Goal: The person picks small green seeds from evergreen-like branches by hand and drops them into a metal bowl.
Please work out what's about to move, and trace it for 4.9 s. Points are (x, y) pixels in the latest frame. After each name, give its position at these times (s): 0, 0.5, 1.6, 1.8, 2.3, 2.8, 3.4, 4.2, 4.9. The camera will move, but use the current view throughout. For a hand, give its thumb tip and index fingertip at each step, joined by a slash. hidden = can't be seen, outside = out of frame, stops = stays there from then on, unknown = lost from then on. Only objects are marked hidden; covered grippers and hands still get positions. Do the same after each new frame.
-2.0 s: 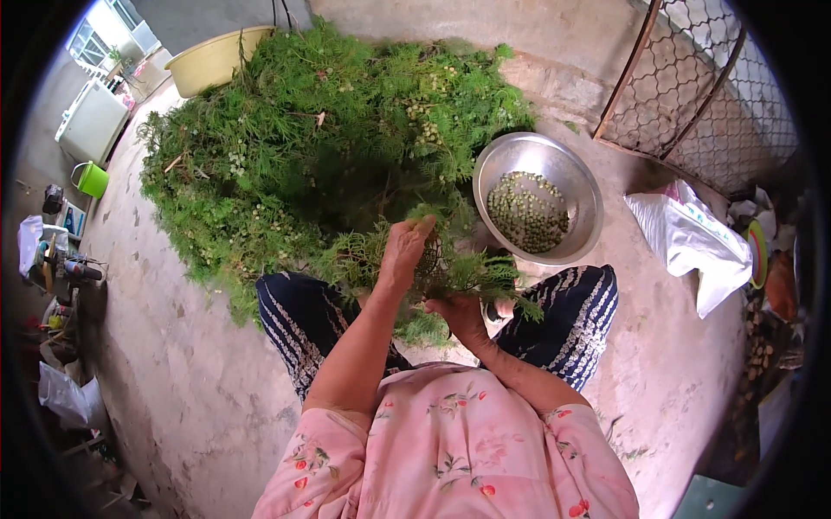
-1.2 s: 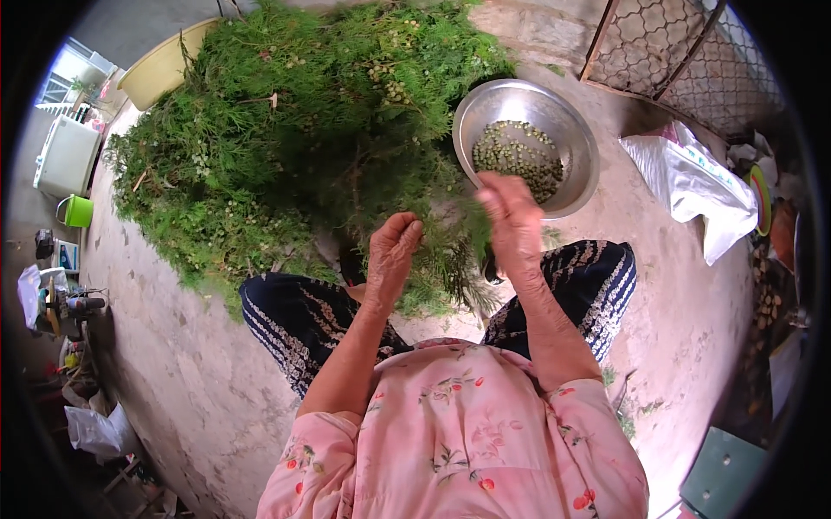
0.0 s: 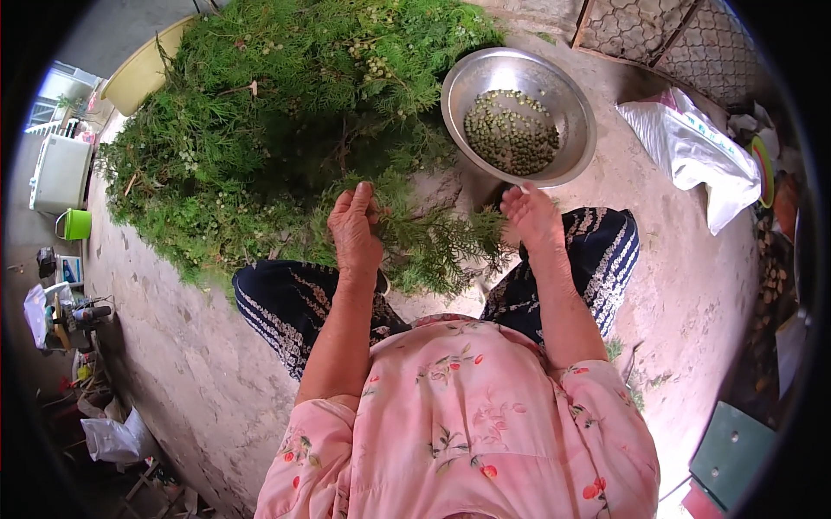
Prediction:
small evergreen sprig: (431, 236) (404, 231) (432, 211) (427, 216) (431, 220) (422, 212) (436, 217) (387, 167) (396, 163)
left hand: (363, 185)/(369, 194) (356, 184)/(365, 195) (429, 192)/(433, 189) (428, 197)/(427, 199) (425, 198)/(429, 207) (402, 184)/(409, 196) (444, 219)/(447, 211) (380, 160)/(377, 159) (390, 188)/(395, 180)
right hand: (528, 182)/(518, 179) (450, 246)/(419, 228) (455, 223)/(444, 211) (484, 179)/(484, 170) (474, 170)/(465, 170) (440, 226)/(447, 206) (451, 190)/(446, 195) (428, 250)/(434, 230) (464, 222)/(454, 225)

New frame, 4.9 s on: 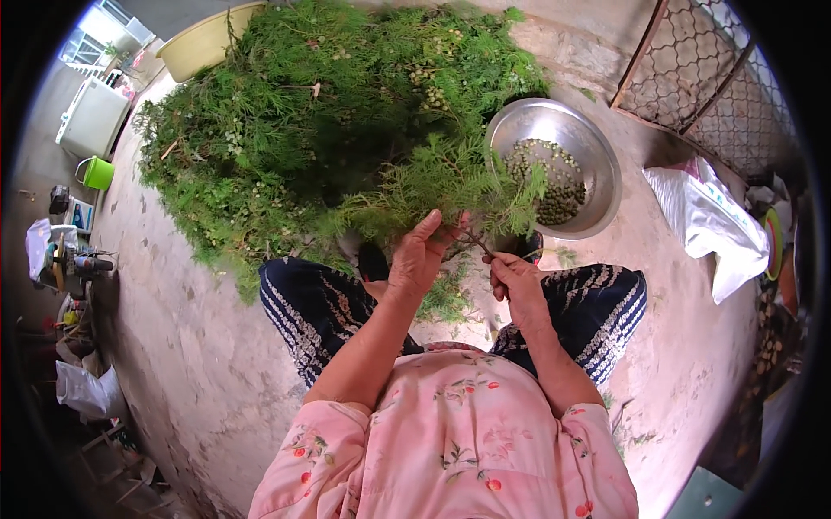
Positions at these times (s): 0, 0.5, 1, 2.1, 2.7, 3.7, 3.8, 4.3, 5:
small evergreen sprig: (444, 192) (575, 180) (600, 448) hidden hidden hidden hidden hidden hidden
long evergreen branch with seeds: hidden hidden hidden hidden hidden hidden hidden (360, 108) (435, 91)
bushy evergreen branch with thick stem: hidden hidden hidden (329, 37) (307, 31) (322, 49) stops
left hand: (436, 214)/(440, 208) (414, 199)/(419, 184) (352, 154)/(358, 146) (284, 131)/(290, 130) (284, 129)/(290, 128) (287, 128)/(293, 126) (289, 126)/(296, 124) (306, 119)/(311, 118) (345, 100)/(350, 94)
right hand: (496, 259)/(486, 260) (598, 253)/(589, 252) (618, 438)/(620, 443) (387, 68)/(389, 64) (377, 67)/(364, 56) (387, 133)/(385, 120) (386, 98)/(387, 90) (348, 84)/(358, 85) (432, 69)/(432, 65)

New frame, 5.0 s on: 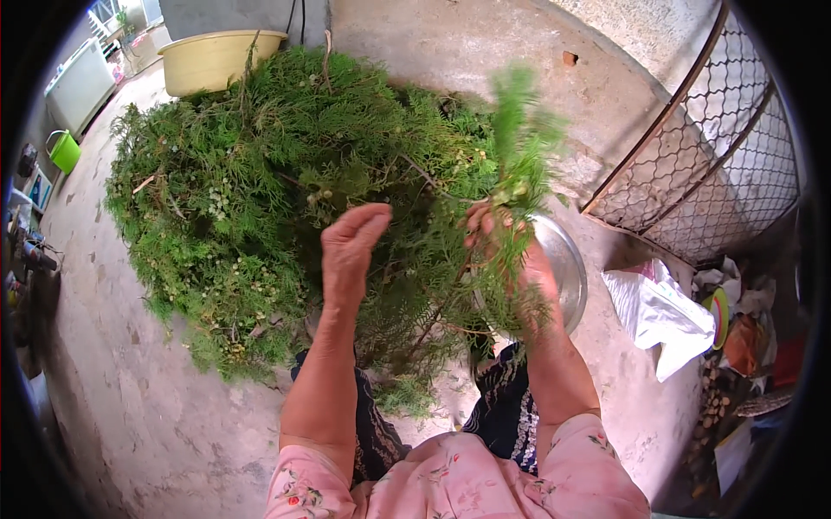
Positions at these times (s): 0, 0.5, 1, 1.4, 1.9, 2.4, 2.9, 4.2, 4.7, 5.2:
long evergreen branch with seeds: (480, 240) (435, 254) (439, 245) (451, 248) (450, 256) (449, 259) (452, 261) (419, 245) (406, 258) (405, 261)
left hand: (377, 218)/(380, 209) (431, 242)/(439, 237) (436, 239)/(442, 238) (446, 239)/(447, 236) (450, 247)/(450, 251) (451, 239)/(449, 247) (450, 256)/(453, 245) (411, 207)/(423, 216) (390, 196)/(409, 220) (380, 207)/(394, 213)
right hand: (483, 216)/(484, 210) (434, 256)/(422, 260) (456, 256)/(458, 243) (455, 241)/(461, 230) (462, 240)/(457, 243) (486, 231)/(486, 225) (467, 241)/(461, 223) (548, 253)/(562, 251) (437, 297)/(439, 274) (428, 298)/(433, 278)

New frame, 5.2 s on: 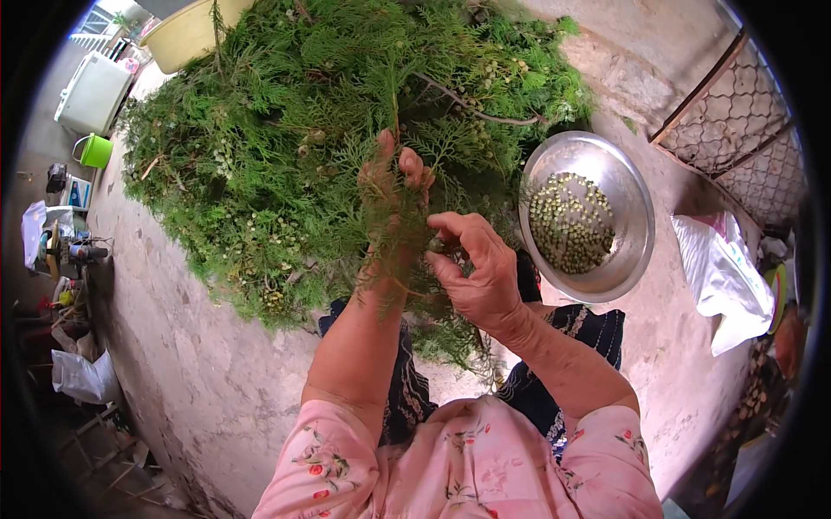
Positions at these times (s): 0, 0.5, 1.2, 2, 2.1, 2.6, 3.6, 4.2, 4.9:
long evergreen branch with seeds: (409, 208) (427, 213) (384, 196) (387, 205) (380, 205) (379, 206) (554, 118) (683, 288) outside
left hand: (378, 142)/(398, 146) (399, 142)/(416, 141) (324, 135)/(348, 125) (322, 129)/(345, 116) (317, 132)/(339, 116) (295, 142)/(321, 121) (304, 135)/(305, 122) (396, 161)/(398, 152) (398, 199)/(397, 197)
right hand: (438, 257)/(439, 233) (466, 219)/(465, 211) (467, 260)/(457, 248) (501, 215)/(500, 207) (555, 199)/(553, 185) (461, 326)/(448, 261) (603, 201)/(585, 204) (644, 325)/(640, 315) (609, 498)/(605, 503)

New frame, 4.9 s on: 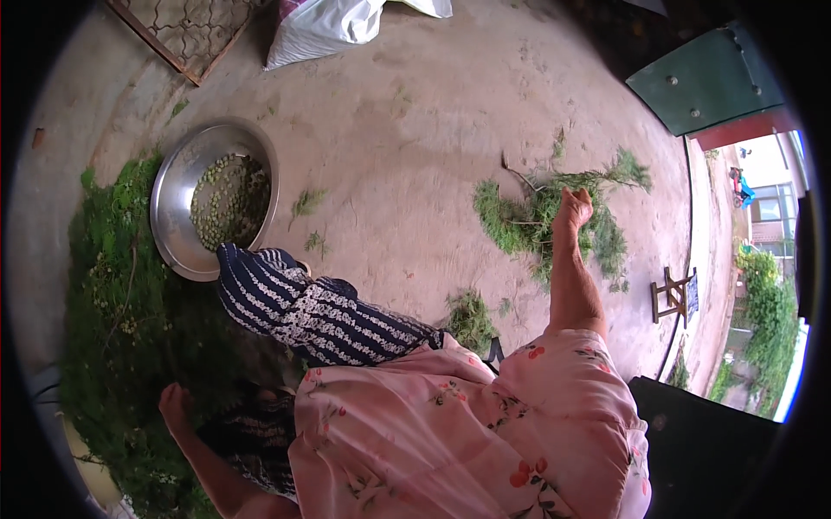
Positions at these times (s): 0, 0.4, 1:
long evergreen branch with seeds: (591, 188) (544, 210) hidden
left hand: (175, 386)/(177, 383) (177, 400)/(179, 399) (161, 458)/(160, 452)
right hand: (557, 187)/(562, 194) (388, 184)/(384, 177) (137, 380)/(135, 377)

